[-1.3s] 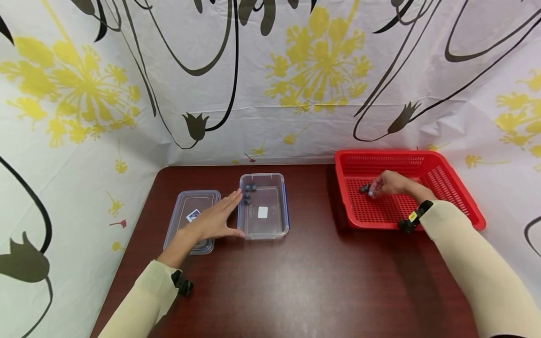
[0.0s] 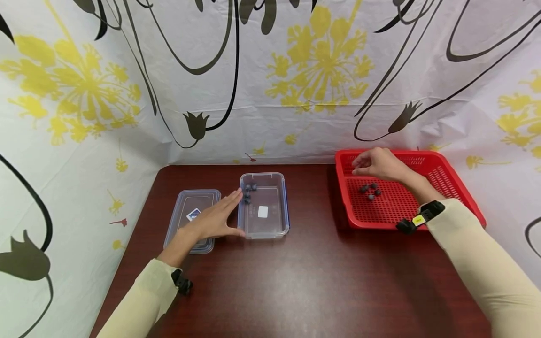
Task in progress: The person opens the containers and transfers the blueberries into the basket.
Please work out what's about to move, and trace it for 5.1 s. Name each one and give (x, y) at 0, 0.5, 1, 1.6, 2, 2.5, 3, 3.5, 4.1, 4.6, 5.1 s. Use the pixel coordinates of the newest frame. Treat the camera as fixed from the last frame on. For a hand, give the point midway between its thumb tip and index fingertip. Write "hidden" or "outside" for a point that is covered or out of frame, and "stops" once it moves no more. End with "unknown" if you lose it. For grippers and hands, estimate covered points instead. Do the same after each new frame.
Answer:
blueberry: (247, 201) (247, 201) (247, 201) (247, 201) (247, 201) (249, 202) (251, 206) (255, 203) (276, 186) (324, 172) (357, 181)
right hand: (358, 171) (317, 174) (280, 181) (260, 198) (257, 202) (254, 203) (255, 205) (259, 202) (282, 189) (329, 175) (363, 182)

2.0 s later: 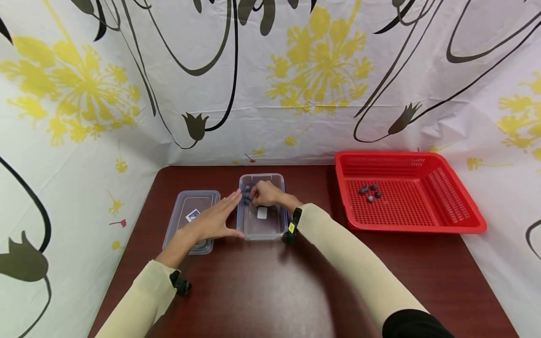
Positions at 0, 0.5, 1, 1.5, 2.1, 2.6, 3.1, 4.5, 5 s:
blueberry: (247, 202) (248, 203) (250, 207) (254, 203) (275, 187) (323, 173) (357, 182) (368, 188) (366, 192)
right hand: (257, 202) (254, 204) (254, 206) (258, 203) (281, 190) (329, 176) (362, 183) (372, 188) (356, 173)

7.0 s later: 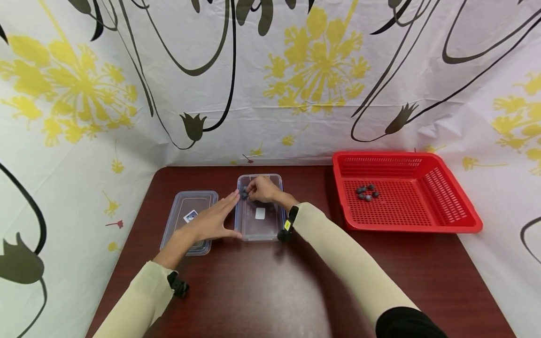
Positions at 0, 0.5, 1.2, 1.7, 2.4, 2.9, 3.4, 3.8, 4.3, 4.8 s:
blueberry: (244, 196) (244, 196) (247, 200) (250, 199) (271, 186) (312, 177) (353, 172) (367, 179) (370, 188) (369, 192)
right hand: (252, 196) (252, 197) (250, 199) (254, 197) (277, 187) (317, 180) (359, 176) (372, 181) (375, 189) (377, 184)

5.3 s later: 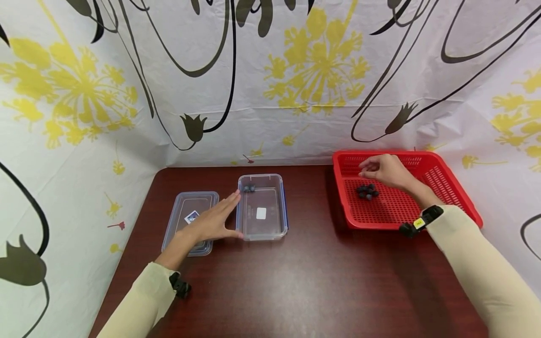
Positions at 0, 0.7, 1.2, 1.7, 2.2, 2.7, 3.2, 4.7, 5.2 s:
blueberry: (252, 189) (252, 189) (252, 189) (252, 189) (252, 189) (250, 190) (250, 194) (256, 191) (283, 182)
right hand: (365, 172) (318, 174) (273, 184) (259, 188) (258, 189) (257, 191) (255, 195) (262, 192) (288, 185)

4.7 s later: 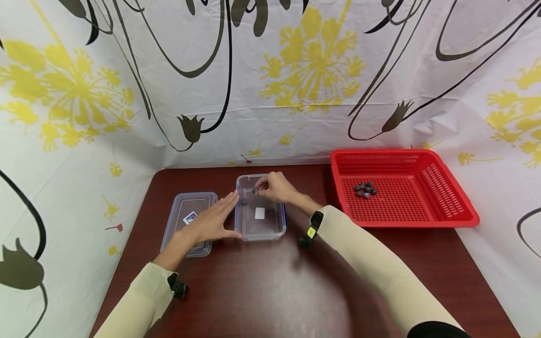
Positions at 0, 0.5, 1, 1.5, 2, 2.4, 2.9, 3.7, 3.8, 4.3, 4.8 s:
blueberry: (254, 191) (280, 181) (325, 175) (361, 180) (364, 186) stops
right hand: (260, 192) (286, 185) (331, 178) (366, 181) (372, 189) (372, 187) (366, 175) (303, 175) (295, 177) (266, 189) (255, 199)

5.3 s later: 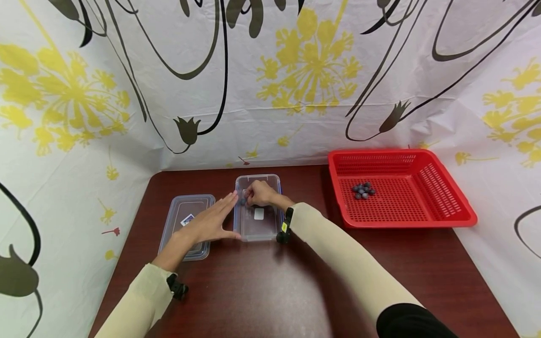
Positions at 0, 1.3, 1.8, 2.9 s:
blueberry: (244, 201) (249, 198) (269, 194) (359, 179)
right hand: (251, 201) (253, 201) (274, 196) (364, 180)

